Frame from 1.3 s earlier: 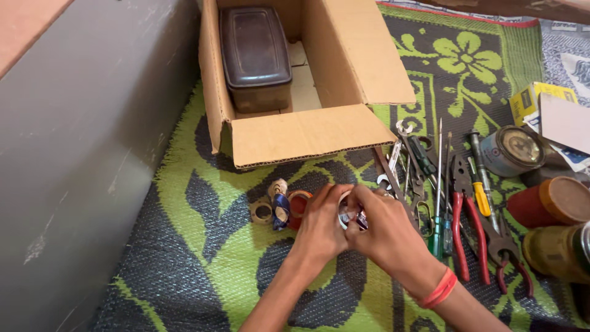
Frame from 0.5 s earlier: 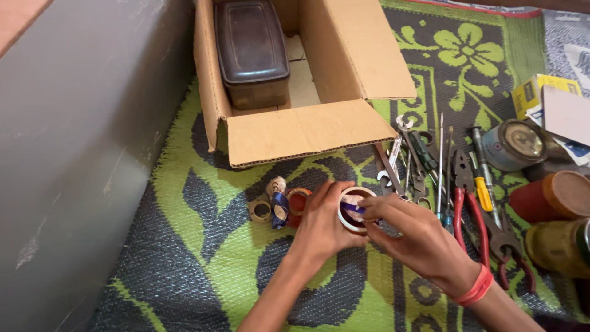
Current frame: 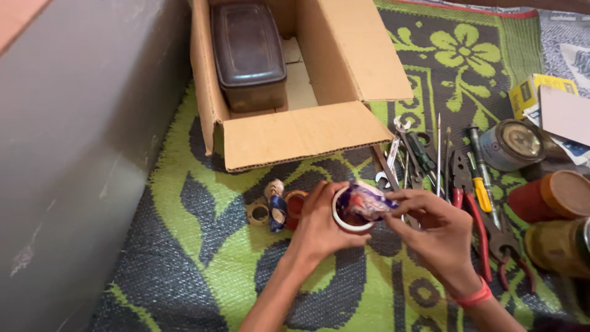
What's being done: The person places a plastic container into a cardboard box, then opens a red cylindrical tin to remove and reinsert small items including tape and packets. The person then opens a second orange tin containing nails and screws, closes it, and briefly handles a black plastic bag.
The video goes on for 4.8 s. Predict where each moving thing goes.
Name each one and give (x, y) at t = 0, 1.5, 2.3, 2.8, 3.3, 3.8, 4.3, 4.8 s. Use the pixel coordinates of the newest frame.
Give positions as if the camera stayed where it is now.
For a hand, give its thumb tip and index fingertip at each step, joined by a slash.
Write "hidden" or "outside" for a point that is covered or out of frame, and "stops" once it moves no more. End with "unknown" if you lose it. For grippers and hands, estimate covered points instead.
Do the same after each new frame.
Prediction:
red cylindrical tin with white rim: (352, 212) (362, 216) (362, 216) (362, 216) (362, 216) (362, 216) (362, 216) (365, 212)
purple and clear plastic packet: (366, 202) (326, 205) (346, 181) (329, 178) (324, 177) (321, 180) (308, 187) (300, 178)
left hand: (365, 242)/(345, 186) (315, 186)/(315, 167) (326, 213)/(332, 169) (321, 195)/(316, 177) (311, 195)/(304, 165) (314, 208)/(313, 157) (305, 208)/(294, 174) (380, 248)/(352, 180)
right hand: (391, 218)/(393, 207) (336, 220)/(325, 203) (377, 173)/(359, 171) (370, 170)/(352, 168) (339, 182)/(332, 157) (341, 178)/(335, 157) (363, 187)/(363, 180) (353, 223)/(360, 199)

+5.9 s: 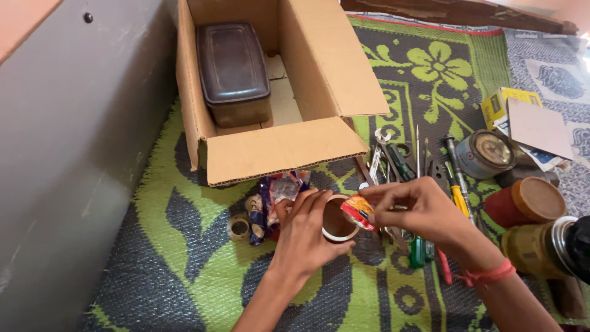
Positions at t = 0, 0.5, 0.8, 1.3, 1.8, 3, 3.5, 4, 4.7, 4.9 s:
red cylindrical tin with white rim: (336, 219) (337, 220) (334, 221) (338, 223) (339, 223) (339, 223) (339, 223) (341, 217) (337, 202) (344, 204)
orange and red foil wrapper: (359, 211) (363, 212) (346, 218) (346, 210) (340, 209) (342, 202) (354, 187) (374, 188) (402, 188) (403, 189)
left hand: (349, 251)/(328, 194) (347, 254)/(323, 194) (348, 251)/(325, 193) (352, 250)/(322, 194) (339, 222)/(331, 194) (334, 208)/(322, 183) (338, 196)/(321, 171) (352, 251)/(326, 182) (352, 236)/(319, 171) (354, 236)/(327, 175)
right hand: (381, 223)/(378, 224) (382, 221)/(392, 230) (362, 228)/(370, 228) (365, 201)/(362, 203) (354, 201)/(352, 196) (373, 197)/(362, 183) (376, 185)/(373, 178) (385, 199)/(369, 195) (401, 198)/(387, 194) (404, 201)/(389, 198)

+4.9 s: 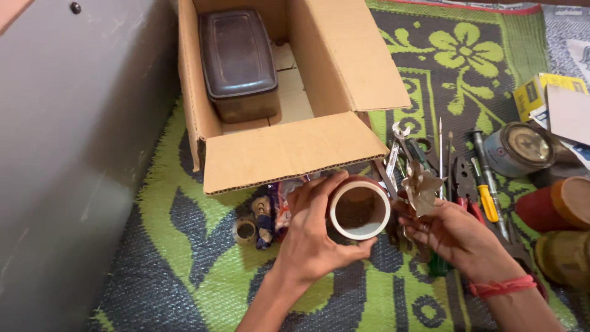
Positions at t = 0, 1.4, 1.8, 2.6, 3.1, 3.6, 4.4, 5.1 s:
red cylindrical tin with white rim: (358, 210) (366, 211) (369, 239) (387, 229) (373, 232) (356, 237) (340, 250) (340, 250)
orange and red foil wrapper: (421, 189) (419, 192) (423, 194) (425, 193) (426, 194) (425, 204) (401, 222) (360, 244)
left hand: (368, 242)/(339, 177) (392, 243)/(350, 179) (376, 232)/(324, 200) (379, 267)/(382, 199) (370, 271)/(363, 205) (375, 263)/(352, 189) (396, 275)/(374, 215) (324, 249)/(325, 184)
right hand: (422, 202)/(406, 197) (423, 213)/(413, 207) (420, 211)/(408, 205) (424, 213)/(413, 205) (424, 207)/(408, 202) (423, 204)/(401, 200) (398, 217)/(386, 200) (395, 204)/(392, 189)

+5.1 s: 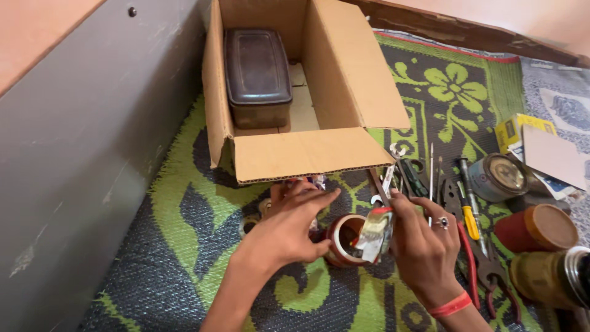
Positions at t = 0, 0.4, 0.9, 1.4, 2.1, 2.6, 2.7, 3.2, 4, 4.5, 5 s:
purple and clear plastic packet: (302, 186) (302, 186) (302, 186) (302, 186) (302, 186) (302, 186) (302, 186) (302, 186) (318, 202) (341, 206) (317, 196)
orange and red foil wrapper: (375, 233) (389, 199) (404, 174) (444, 190) (448, 192) (449, 125) (436, 131) stops
small blue and beige packet: (265, 207) (265, 207) (265, 207) (265, 207) (265, 207) (265, 207) (265, 207) (269, 219) hidden hidden hidden
left hand: (330, 247)/(333, 188) (337, 243)/(335, 184) (351, 276)/(342, 195) (348, 280)/(340, 198) (346, 278)/(342, 202) (348, 281)/(347, 186) (347, 278)/(348, 184) (271, 205)/(255, 191) (312, 195)/(307, 177) (320, 208)/(330, 191) (318, 206)/(306, 177)
right hand: (397, 208)/(395, 194) (402, 205)/(399, 200) (415, 195)/(410, 185) (446, 211)/(455, 204) (458, 212)/(471, 213) (473, 164)/(471, 165) (464, 168)/(458, 167) (399, 199)/(395, 197) (339, 200)/(331, 182) (361, 200)/(354, 190) (360, 178)/(343, 174)

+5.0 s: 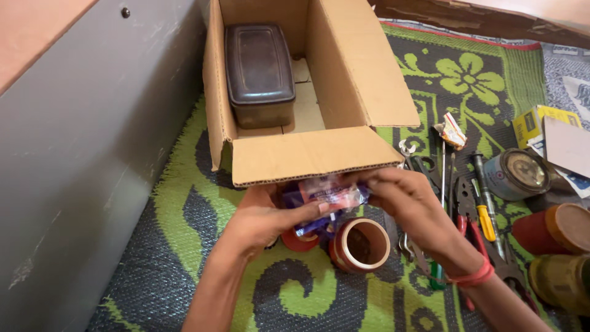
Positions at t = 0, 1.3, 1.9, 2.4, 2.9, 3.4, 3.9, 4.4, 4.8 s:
red cylindrical tin with white rim: (360, 245) (364, 251) (368, 252) (366, 252) (372, 250) stops
purple and clear plastic packet: (323, 203) (369, 246) (375, 247) (367, 252) (372, 251) (368, 254) (369, 250) (374, 250) hidden
small blue and beige packet: hidden (272, 226) (272, 226) (272, 226) (272, 226) (272, 226) (272, 226) (276, 213) (375, 232)
left hand: (324, 212)/(312, 181) (361, 283)/(367, 225) (362, 285)/(367, 228) (369, 282)/(367, 230) (368, 282)/(370, 227) (370, 282)/(371, 227) (366, 288)/(364, 212) (279, 224)/(272, 196) (378, 241)/(365, 201)
right hand: (368, 183)/(351, 178) (380, 241)/(385, 232) (380, 245)/(381, 224) (372, 251)/(373, 240) (376, 238)/(396, 222) (367, 246)/(376, 220) (375, 258)/(379, 214) (385, 196)/(387, 181) (382, 232)/(365, 200)

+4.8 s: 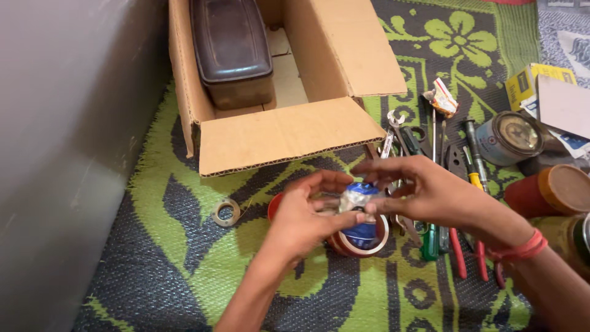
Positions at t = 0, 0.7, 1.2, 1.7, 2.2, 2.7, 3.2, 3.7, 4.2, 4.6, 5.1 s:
red cylindrical tin with white rim: (360, 236) (356, 231) (354, 231) (361, 232) (361, 227) (352, 226) (355, 234) (355, 234) (359, 233) stops
small blue and beige packet: (360, 212) (353, 227) (351, 230) (360, 233) (359, 226) (350, 225) (354, 233) stops
yellow tape roll: (293, 209) (293, 209) (293, 209) (293, 209) (293, 209) (293, 209) (300, 208) (359, 211) (373, 237) (370, 237) (371, 230)
left hand: (364, 222)/(352, 180) (370, 258)/(359, 212) (366, 260)/(360, 209) (367, 260)/(361, 208) (366, 258)/(358, 203) (365, 262)/(360, 200) (299, 221)/(295, 197) (366, 229)/(350, 193) (362, 272)/(360, 202) (362, 263)/(354, 222) (362, 263)/(352, 222)
right hand: (369, 211)/(352, 179) (368, 232)/(363, 215) (371, 237)/(367, 216) (354, 225)/(378, 210) (358, 235)/(363, 202) (355, 217)/(357, 195) (346, 180)/(353, 160) (374, 230)/(356, 197) (395, 232)/(375, 229) (379, 225)/(375, 230) (368, 227)/(365, 223)

